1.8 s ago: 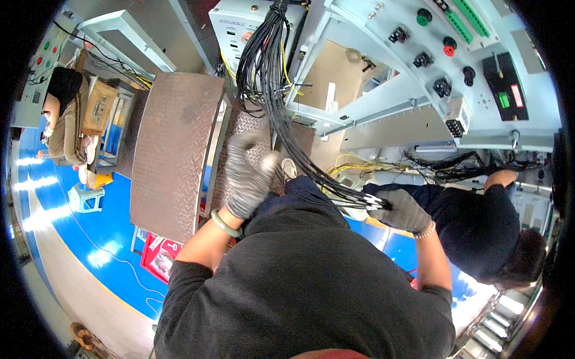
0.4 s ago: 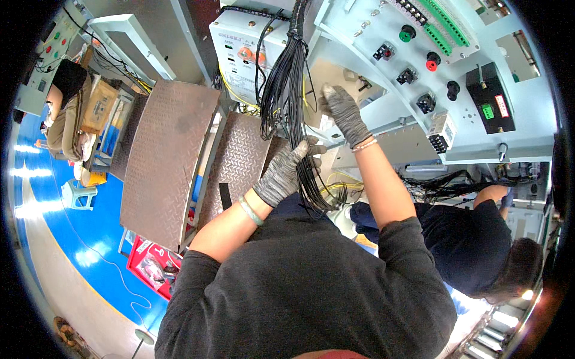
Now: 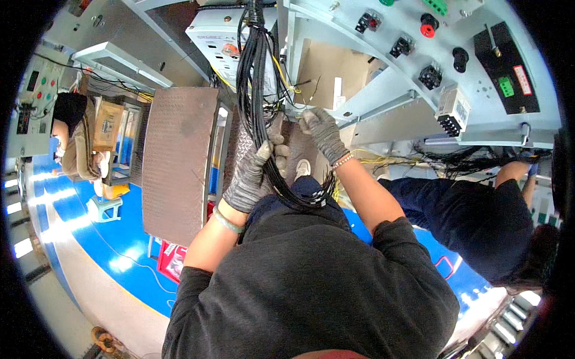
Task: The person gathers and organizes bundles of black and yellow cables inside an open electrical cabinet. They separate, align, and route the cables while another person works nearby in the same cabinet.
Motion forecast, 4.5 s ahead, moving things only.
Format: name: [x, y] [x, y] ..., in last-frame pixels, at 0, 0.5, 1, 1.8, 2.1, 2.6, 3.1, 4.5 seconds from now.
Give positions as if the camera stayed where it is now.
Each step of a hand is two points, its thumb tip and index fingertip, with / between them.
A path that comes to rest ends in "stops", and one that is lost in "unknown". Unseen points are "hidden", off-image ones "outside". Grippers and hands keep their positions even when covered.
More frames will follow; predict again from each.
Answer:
long black cable bundle with white labels: [261, 144] [254, 141] [253, 149] [255, 161] [256, 166] [273, 167] [278, 168] [265, 174]
left hand: [267, 146]/[277, 140] [258, 144]/[268, 143] [259, 143]/[272, 145] [252, 137]/[261, 147] [253, 133]/[261, 146] [261, 130]/[267, 140] [266, 127]/[272, 138] [261, 133]/[268, 144]
right hand: [303, 117]/[302, 117] [268, 123]/[274, 114] [278, 186]/[282, 184] [324, 211]/[322, 200] [330, 208]/[328, 200] [359, 217]/[359, 210] [363, 227]/[364, 219] [314, 239]/[319, 227]

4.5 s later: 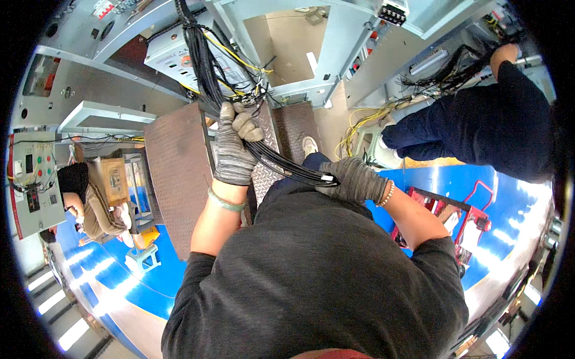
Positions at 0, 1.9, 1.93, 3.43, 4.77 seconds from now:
long black cable bundle with white labels: [244, 139] [253, 159] [253, 159] [262, 153] [263, 152]
left hand: [226, 104]/[235, 110] [241, 132]/[252, 144] [240, 132]/[251, 144] [261, 130]/[274, 141] [248, 122]/[251, 152]
right hand: [322, 189]/[324, 176] [342, 201]/[337, 193] [341, 191]/[335, 183] [335, 171]/[332, 172] [379, 167]/[382, 163]

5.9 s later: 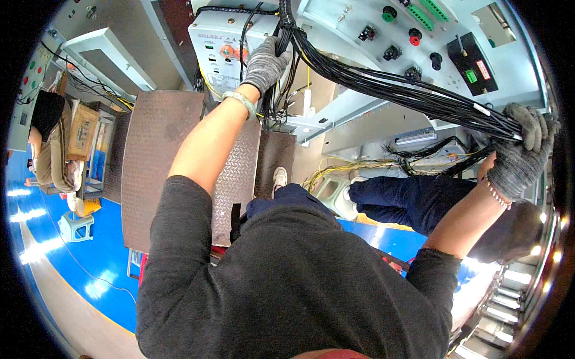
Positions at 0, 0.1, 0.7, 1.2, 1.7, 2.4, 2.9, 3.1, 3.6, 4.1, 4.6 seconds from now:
long black cable bundle with white labels: [400, 90] [398, 89] [397, 90] [403, 96] [399, 99] [385, 134] [393, 151] [396, 152] stops
short black and yellow cable bundle: [274, 81] [269, 81] [253, 97] [281, 85] [285, 74] stops
left hand: [289, 55]/[277, 42] [284, 53]/[275, 42] [281, 50]/[276, 42] [287, 57]/[274, 43] [307, 55]/[314, 58] [355, 114]/[370, 124] [391, 124]/[393, 105] [395, 124]/[395, 105] [362, 109]/[376, 107] [341, 119]/[350, 119] [384, 154]/[398, 162]
right hand: [540, 129]/[535, 142] [537, 114]/[534, 126] [529, 121]/[526, 122] [539, 151]/[537, 159] [519, 154]/[517, 148] [493, 140]/[478, 140] [482, 162]/[464, 137] [481, 163]/[465, 140] [479, 168]/[465, 140] [478, 168]/[464, 137] [477, 154]/[458, 129]

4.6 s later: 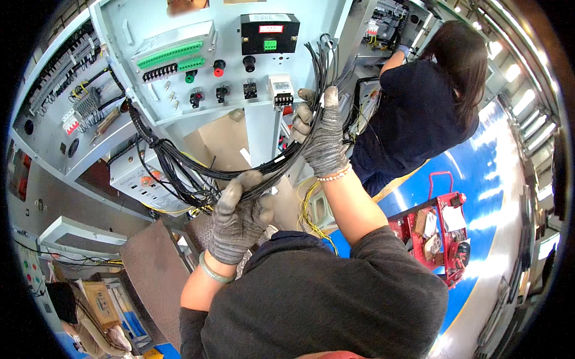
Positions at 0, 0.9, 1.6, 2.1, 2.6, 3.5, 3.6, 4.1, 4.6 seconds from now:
long black cable bundle with white labels: [252, 172] [255, 136] [241, 114] [242, 146] [254, 181] [248, 191] [248, 191] [238, 181] [231, 189]
short black and yellow cable bundle: [181, 182] [177, 199] [177, 181] [160, 174] [160, 174] [160, 174] [160, 174] [174, 186] [186, 180]
left hand: [233, 186]/[251, 180] [215, 228]/[228, 230] [219, 191]/[213, 183] [192, 157]/[220, 150] [171, 159]/[178, 176] [168, 167]/[178, 183] [170, 165]/[179, 181] [192, 183]/[209, 174] [217, 199]/[208, 191]
right hand: [335, 89]/[299, 93] [328, 48]/[320, 49] outside [341, 24]/[318, 38] [344, 108]/[321, 112] [324, 119]/[304, 116] [327, 113]/[307, 115] [332, 79]/[322, 98] [301, 97]/[277, 91]

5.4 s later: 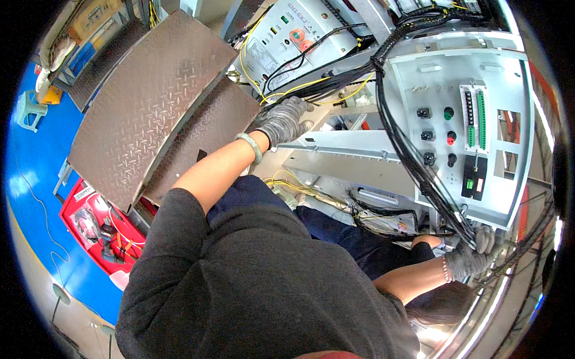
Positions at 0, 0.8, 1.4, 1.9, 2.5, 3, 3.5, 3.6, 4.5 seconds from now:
long black cable bundle with white labels: [413, 166] [423, 152] [386, 79] hidden hidden hidden hidden hidden [315, 39]
short black and yellow cable bundle: [319, 90] [304, 82] stops
left hand: [309, 123]/[308, 108] [212, 165]/[208, 161] [139, 231]/[139, 230] [152, 237]/[149, 237] [162, 258]/[166, 271] [157, 257]/[162, 262] [180, 266]/[181, 271] [178, 266]/[179, 268] [176, 263]/[180, 262]
right hand: [501, 238]/[497, 237] [468, 142]/[461, 131] [421, 53]/[403, 49] [397, 9]/[373, 14] outside outside outside outside outside

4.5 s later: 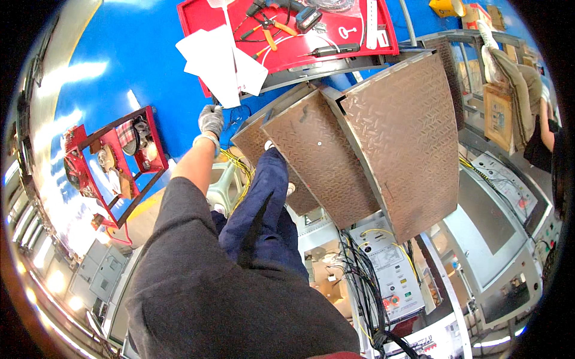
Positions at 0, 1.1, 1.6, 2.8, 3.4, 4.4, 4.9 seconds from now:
long black cable bundle with white labels: [409, 350] outside outside outside outside outside outside
black cable tie: [225, 109] hidden outside outside outside outside outside
left hand: [218, 105]/[216, 108] outside outside outside outside outside outside

